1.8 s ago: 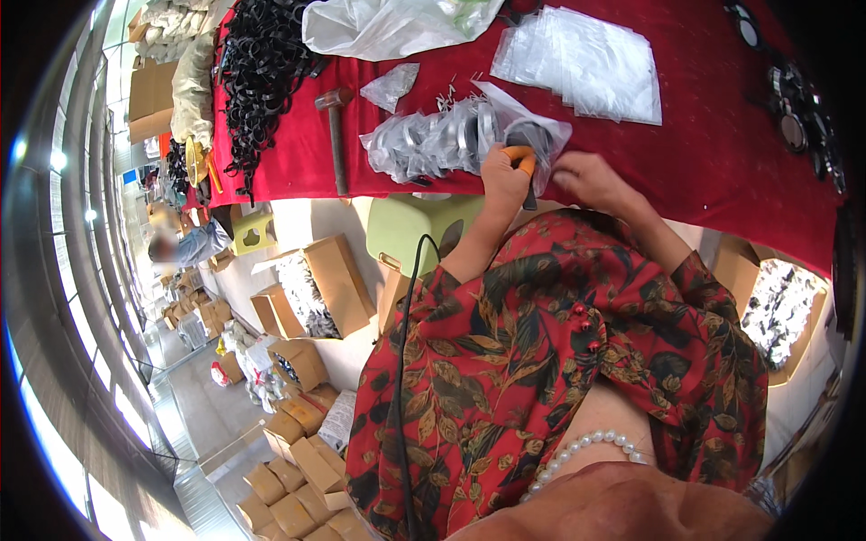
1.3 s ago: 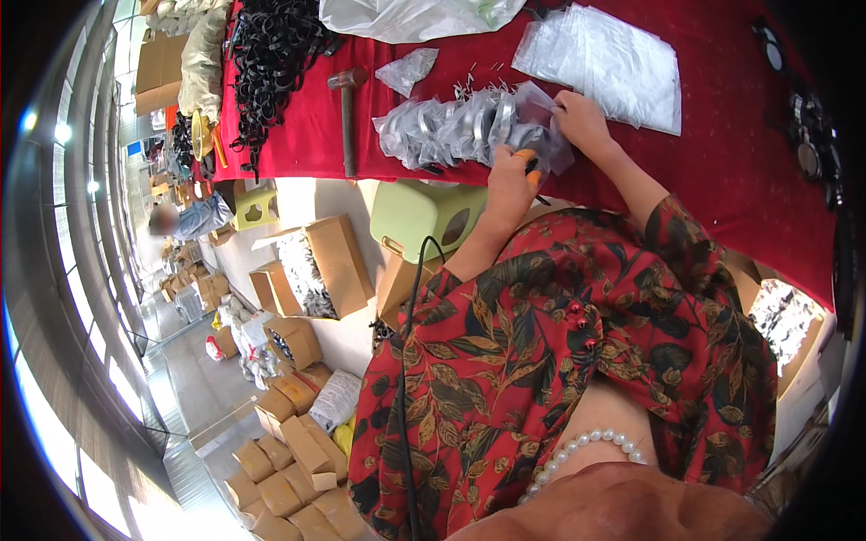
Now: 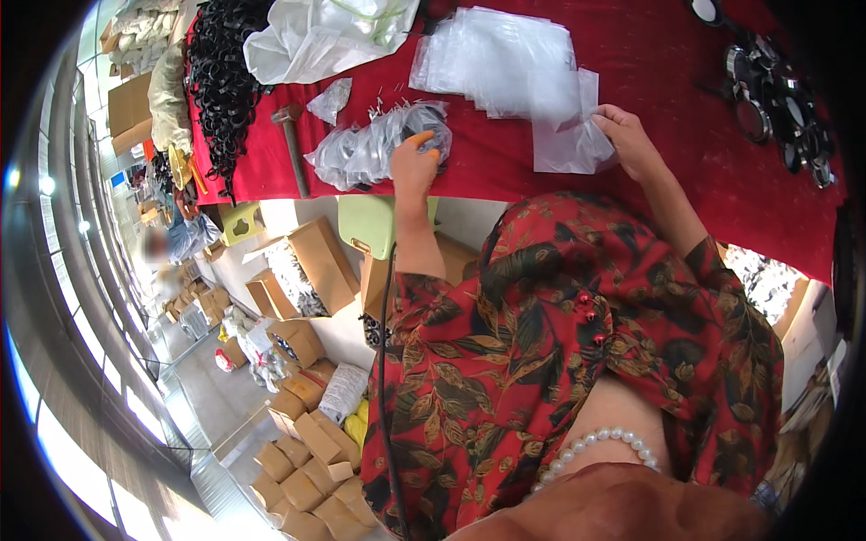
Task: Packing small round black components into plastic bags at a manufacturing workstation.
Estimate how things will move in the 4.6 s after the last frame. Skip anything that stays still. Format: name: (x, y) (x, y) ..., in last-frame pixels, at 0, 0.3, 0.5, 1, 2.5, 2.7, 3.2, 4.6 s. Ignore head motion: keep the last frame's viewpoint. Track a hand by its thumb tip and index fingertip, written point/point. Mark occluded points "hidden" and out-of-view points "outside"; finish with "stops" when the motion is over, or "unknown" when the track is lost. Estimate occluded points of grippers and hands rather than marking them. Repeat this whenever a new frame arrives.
clear plastic bag: (568, 124) (571, 132) (566, 128) (564, 117) (580, 113) (586, 118) (595, 111) (609, 106)
round black mirror with handle: (752, 119) (752, 119) (752, 119) (752, 119) (752, 119) (752, 119) (716, 75) (569, 123)
left hand: (435, 156)/(433, 141) (544, 122)/(538, 113) (539, 107)/(542, 100) (525, 105)/(525, 102) (576, 108)/(569, 106) (569, 107)/(564, 105) (585, 107)/(579, 103) (548, 119)/(540, 100)
right hand: (593, 117)/(584, 119) (590, 115)/(581, 116) (599, 106)/(586, 107) (601, 102)/(596, 114) (606, 117)/(613, 117) (693, 102)/(695, 106) (686, 104)/(692, 106) (597, 167)/(596, 164)

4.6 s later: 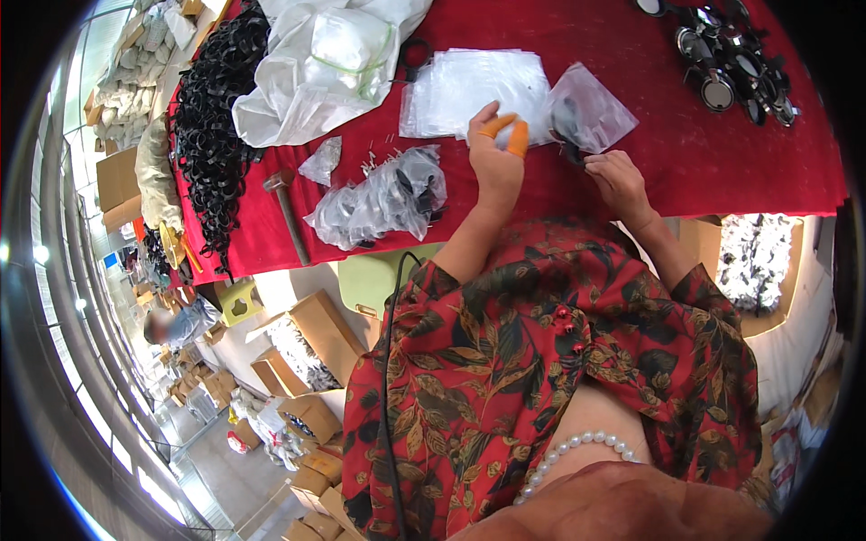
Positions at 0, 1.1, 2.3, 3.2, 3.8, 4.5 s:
clear plastic bag: (590, 111) (631, 116) (444, 186) (429, 173) (445, 160) (427, 193)
round black mirror with handle: (570, 124) (608, 134) (444, 197) (433, 182) (438, 168) (420, 200)
left hand: (540, 136)/(528, 120) (586, 135)/(588, 130) (466, 223)/(464, 218) (405, 194)/(441, 197) (431, 190)/(443, 191) (438, 221)/(442, 226)
right hand: (593, 172)/(592, 168) (619, 164)/(622, 157) (478, 202)/(478, 195) (471, 193)/(471, 187) (474, 180)/(476, 174) (454, 220)/(451, 215)

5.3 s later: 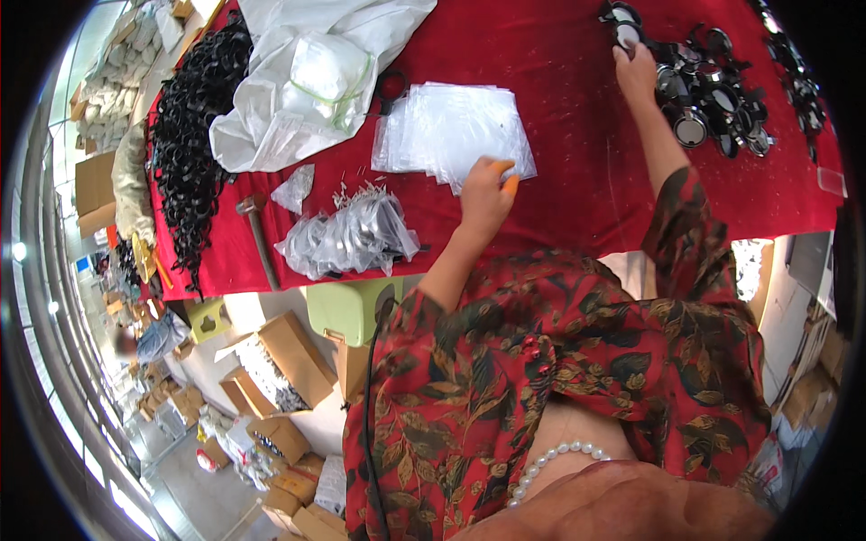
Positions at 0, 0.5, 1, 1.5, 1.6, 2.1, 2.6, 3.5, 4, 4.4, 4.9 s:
round black mirror with handle: (628, 37) (580, 87) (581, 96) (581, 96) (581, 96) (581, 96) (581, 96) (543, 157) (517, 175) (500, 160) (462, 185)
clear plastic bag: hidden (487, 165) (494, 165) (494, 158) (496, 162) (502, 171) (512, 166) (519, 176) (511, 152) (504, 161) (462, 192)
left hand: (515, 178)/(509, 165) (499, 169)/(495, 164) (494, 161)/(488, 156) (480, 164)/(476, 159) (478, 165)/(475, 159) (497, 164)/(499, 157) (494, 155)/(488, 158) (515, 158)/(508, 158) (522, 191)/(520, 180) (438, 174)/(440, 171) (474, 199)/(472, 193)
right hand: (615, 45)/(626, 39) (570, 112)/(570, 99) (513, 163)/(521, 165) (524, 155)/(528, 155) (527, 145)/(532, 140) (506, 142)/(505, 156) (521, 156)/(525, 158) (571, 161)/(578, 155) (535, 194)/(535, 181) (534, 189)/(533, 186) (502, 206)/(499, 197)

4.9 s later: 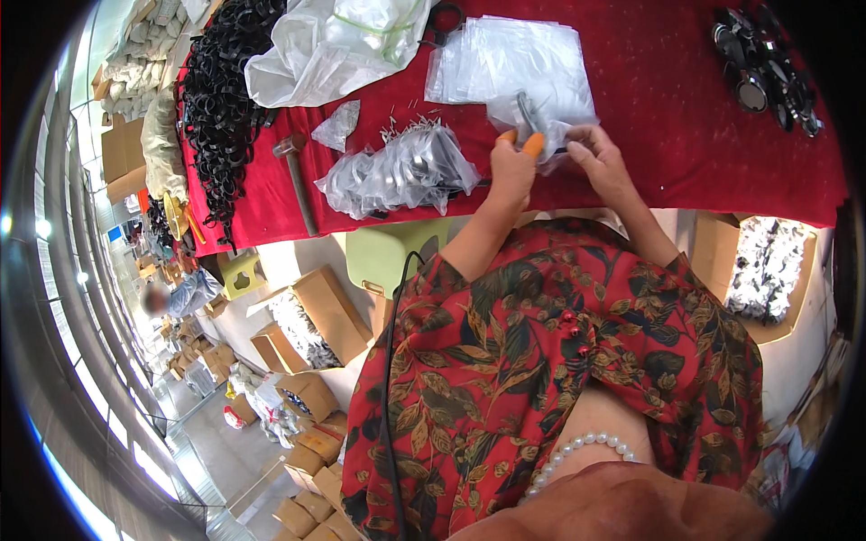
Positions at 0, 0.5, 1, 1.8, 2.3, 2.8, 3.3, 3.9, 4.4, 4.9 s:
round black mirror with handle: (529, 119) (477, 142) (457, 149) (451, 154) (473, 165) stops
clear plastic bag: (530, 124) (485, 138) (466, 149) (457, 150) (481, 164) stops
round black mirror with handle: outside outside outside outside outside outside (613, 100) (611, 111) (592, 103) (571, 106)
clear plastic bag: hidden hidden (529, 108) (554, 117) (562, 129) (570, 129) (570, 134) (577, 121) (593, 107) (573, 108)
left hand: (542, 135)/(538, 130) (490, 160)/(471, 153) (469, 165)/(456, 165) (489, 161)/(480, 149) (584, 129)/(580, 126) (585, 117)/(580, 123) (581, 122)/(576, 123) (579, 119)/(577, 114) (601, 160)/(603, 142) (559, 115)/(568, 116)
right hand: (572, 144)/(568, 135) (521, 130)/(527, 121) (569, 124)/(576, 122) (595, 117)/(587, 107) (638, 47)/(637, 39) outside (653, 150)/(655, 138) (647, 159)/(645, 156) (625, 133)/(623, 129) (606, 139)/(602, 134)

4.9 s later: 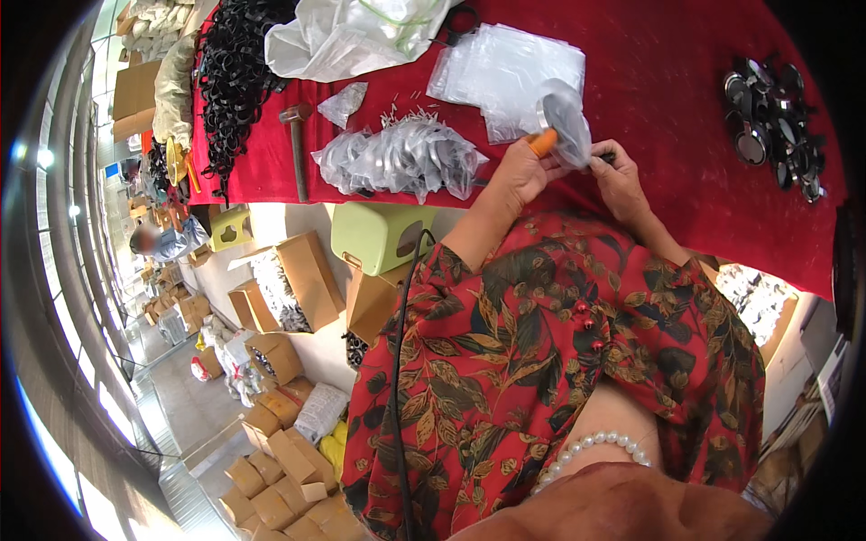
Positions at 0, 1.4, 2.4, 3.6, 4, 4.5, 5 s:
round black mirror with handle: (562, 122) (473, 156) stops
clear plastic bag: (563, 124) (481, 156) stops
clear plastic bag: hidden (532, 102) (587, 118) (594, 117) (596, 117) (594, 115) (601, 116)
round black mirror with handle: (751, 146) (751, 146) (751, 146) (754, 142) (752, 143) (719, 161) (676, 129)
left hand: (549, 129)/(559, 130) (559, 128)/(562, 118) (614, 126)/(605, 120) (610, 126)/(603, 123) (613, 126)/(605, 121) (611, 126)/(605, 124) (617, 131)/(612, 127)
right hand: (591, 158)/(588, 153) (548, 192)/(548, 176) (627, 128)/(625, 128) (714, 124)/(725, 112) (706, 128)/(710, 127) (754, 185)/(749, 179) (695, 177)/(690, 172)

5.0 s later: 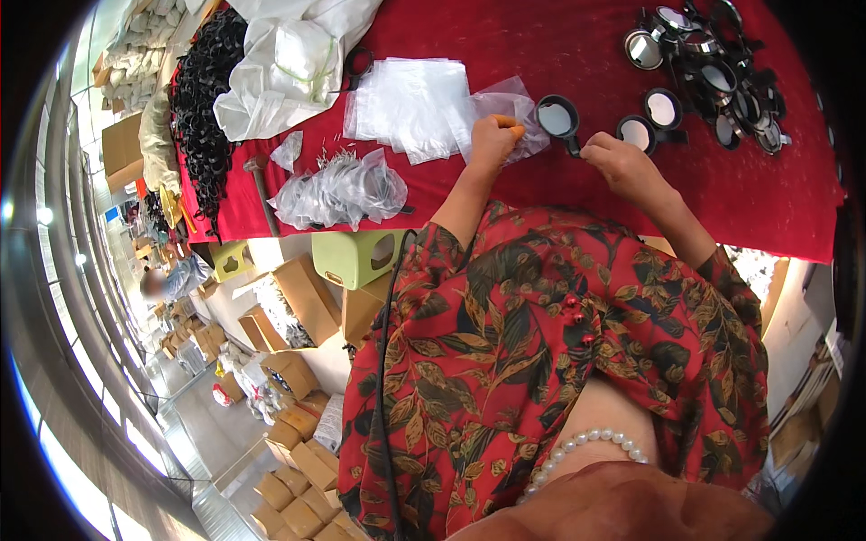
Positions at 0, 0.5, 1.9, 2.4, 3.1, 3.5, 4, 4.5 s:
clear plastic bag: (503, 119) (497, 123) (497, 121) (501, 127) (493, 126) (469, 142) (413, 164) (399, 169)
round black mirror with handle: (556, 118) (540, 134) (535, 127) (527, 130) (487, 137) (457, 149) (405, 177) (396, 181)
clear plastic bag: hidden hidden hidden hidden (529, 105) (529, 105) (519, 112) (519, 125)
left hand: (521, 129)/(519, 125) (520, 137)/(516, 134) (502, 138)/(501, 138) (520, 146)/(521, 143) (472, 137)/(482, 141) (478, 150)/(495, 146) (419, 178)/(413, 177) (404, 190)/(395, 199)
right hand: (597, 160)/(589, 156) (589, 162)/(579, 154) (568, 168)/(560, 159) (558, 163)/(550, 153) (531, 159)/(533, 150) (500, 173)/(495, 160) (533, 157)/(528, 132) (538, 161)/(532, 146)

